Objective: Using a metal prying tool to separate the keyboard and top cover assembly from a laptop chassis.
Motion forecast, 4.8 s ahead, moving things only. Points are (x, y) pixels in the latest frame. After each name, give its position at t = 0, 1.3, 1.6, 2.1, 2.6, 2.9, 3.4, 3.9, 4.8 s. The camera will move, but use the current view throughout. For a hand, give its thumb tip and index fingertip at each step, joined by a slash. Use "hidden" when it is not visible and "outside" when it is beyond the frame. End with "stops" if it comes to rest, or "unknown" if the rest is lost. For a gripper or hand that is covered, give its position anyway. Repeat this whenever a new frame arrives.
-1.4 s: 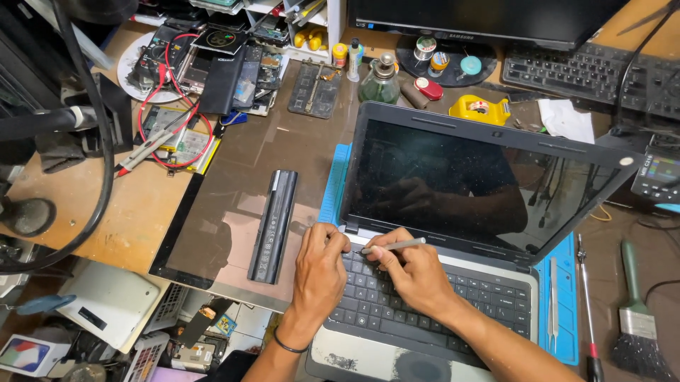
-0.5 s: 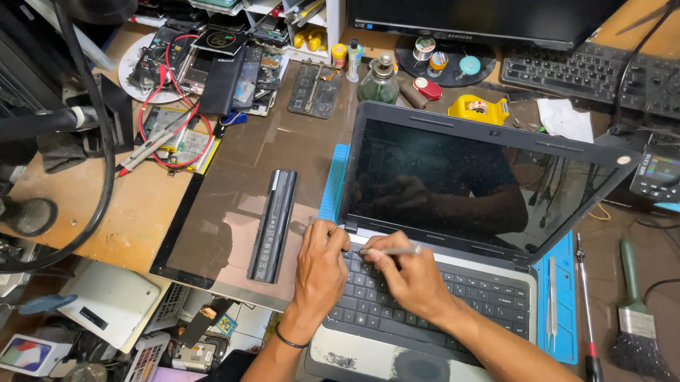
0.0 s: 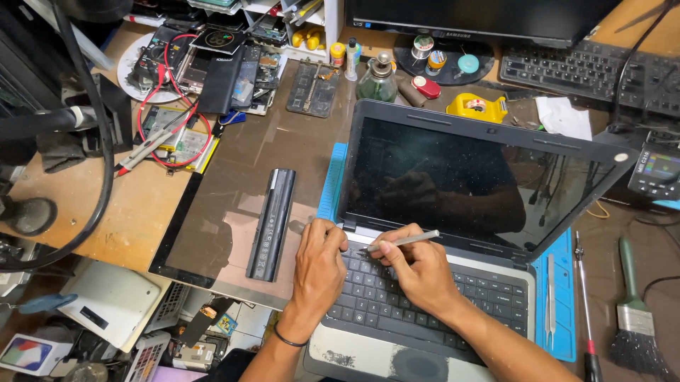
silver pen-shaped prying knife: (402, 242) (431, 267) (427, 290) (430, 286) (430, 286) (425, 295) (419, 300) (425, 292) (435, 258)
right hand: (384, 243)/(375, 249) (410, 270)/(410, 260) (407, 285)/(407, 276) (409, 281)/(409, 275) (409, 282)/(409, 275) (405, 285)/(408, 278) (405, 287)/(408, 281) (404, 287)/(406, 277) (418, 261)/(409, 258)

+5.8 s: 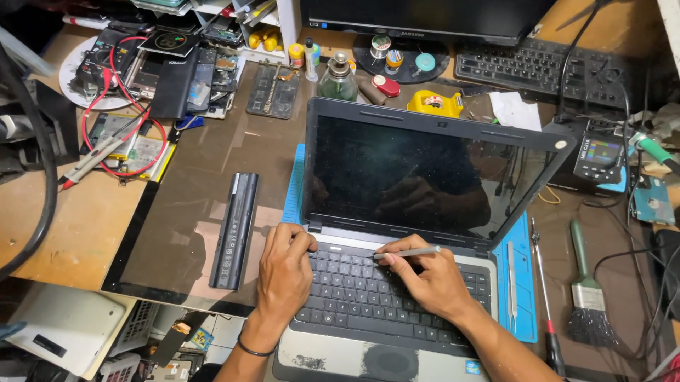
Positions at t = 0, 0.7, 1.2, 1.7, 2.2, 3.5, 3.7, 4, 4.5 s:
silver pen-shaped prying knife: (407, 253) (407, 266) (415, 281) (411, 275) (409, 242) (468, 261) (548, 250) (551, 243) (501, 263)
left hand: (296, 247)/(311, 249) (296, 250)/(311, 250) (296, 250)/(311, 249) (322, 268)/(347, 257) (328, 261)/(346, 257) (320, 273)/(351, 262) (320, 284)/(353, 262) (319, 277)/(352, 260) (312, 276)/(350, 264)
right hand: (388, 257)/(382, 260) (384, 266)/(384, 261) (389, 280)/(390, 275) (385, 276)/(392, 276) (383, 248)/(391, 248) (444, 272)/(444, 270) (516, 270)/(529, 257) (522, 252)/(545, 260) (507, 270)/(520, 288)

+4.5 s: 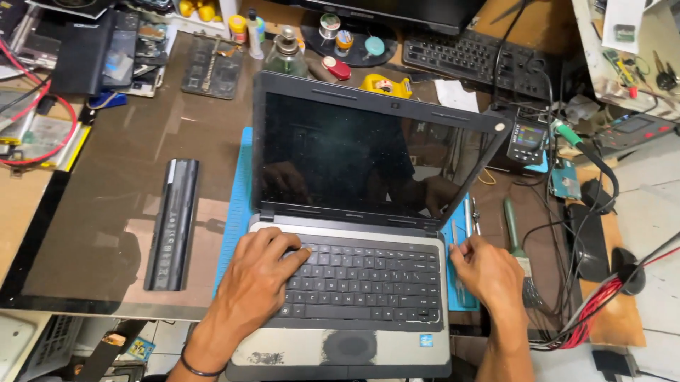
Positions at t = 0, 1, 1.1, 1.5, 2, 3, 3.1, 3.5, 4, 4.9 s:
metal tweezers: (458, 263) (351, 247) (342, 253) (343, 255) (343, 258) (333, 277) (339, 266) (337, 267) (334, 273) (334, 275)
right hand: (454, 248)/(466, 264) (338, 248)/(338, 235) (337, 252)/(333, 243) (329, 252)/(327, 246) (326, 254)/(325, 249) (323, 261)/(319, 259) stops

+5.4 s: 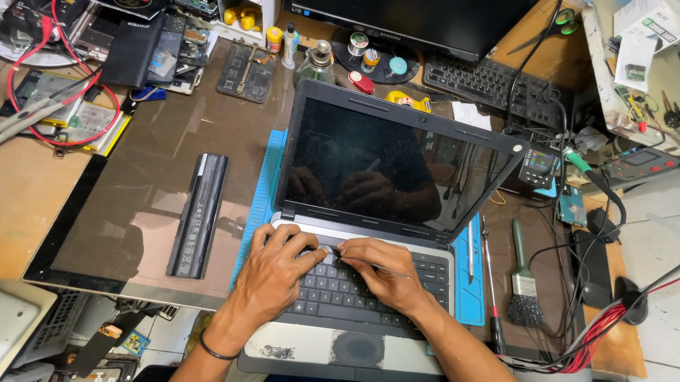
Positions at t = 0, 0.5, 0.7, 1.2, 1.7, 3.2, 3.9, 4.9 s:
metal tweezers: (371, 264) (373, 265) (373, 269) (373, 273) (374, 263) (387, 243) (385, 255) (362, 254)
left hand: (289, 260)/(324, 251) (288, 258)/(323, 252) (289, 257)/(323, 251) (287, 259)/(323, 251) (287, 260)/(323, 251) (287, 257)/(317, 241) (274, 250)/(297, 245) (275, 243)/(300, 241)
right hand: (347, 261)/(341, 259) (347, 259)/(343, 258) (347, 261)/(343, 262) (349, 262)/(340, 261) (346, 262)/(342, 257) (356, 249)/(352, 236) (367, 255)/(361, 248) (379, 262)/(365, 246)

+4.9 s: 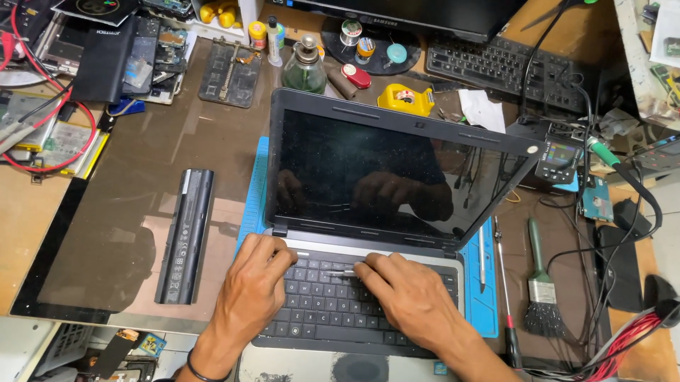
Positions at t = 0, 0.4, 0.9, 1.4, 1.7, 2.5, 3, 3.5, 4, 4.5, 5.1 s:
metal tweezers: (359, 274) (356, 270) (356, 272) (339, 269) (342, 269) (339, 270) (338, 270) (336, 266) (342, 267) (345, 262) (346, 258)
left hand: (264, 266)/(290, 263) (267, 261)/(290, 261) (266, 262)/(290, 262) (267, 263)/(290, 263) (267, 261)/(290, 264) (272, 265)/(290, 263) (272, 261)/(289, 264) (272, 259)/(287, 264) (274, 258)/(288, 264) (285, 265)/(304, 263) (290, 265)/(309, 265)
right hand: (378, 281)/(361, 265) (370, 274)/(351, 264) (371, 278)/(351, 265) (362, 282)/(346, 264) (366, 277)/(348, 265) (351, 281)/(342, 266) (376, 275)/(345, 264) (350, 277)/(342, 266) (371, 264)/(347, 259) (353, 263)/(343, 259) (353, 259)/(346, 256)

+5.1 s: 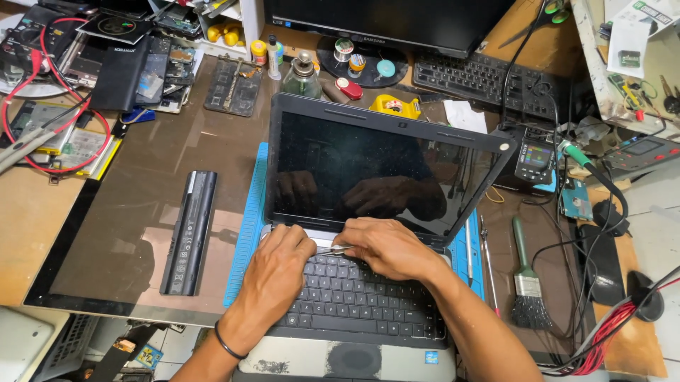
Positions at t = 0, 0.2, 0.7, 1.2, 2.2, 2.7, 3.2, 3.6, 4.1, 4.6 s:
metal tweezers: (340, 249) (341, 250) (339, 251) (341, 251) (330, 268) (331, 265) (330, 266) (364, 270) (364, 272) (334, 260)
right hand: (347, 249)/(341, 248) (346, 249)/(340, 248) (346, 249)/(341, 249) (348, 252)/(342, 248) (346, 269)/(338, 255) (355, 265)/(340, 254) (345, 269)/(335, 256) (338, 267)/(334, 254) (338, 273)/(333, 255) (360, 260)/(339, 253)

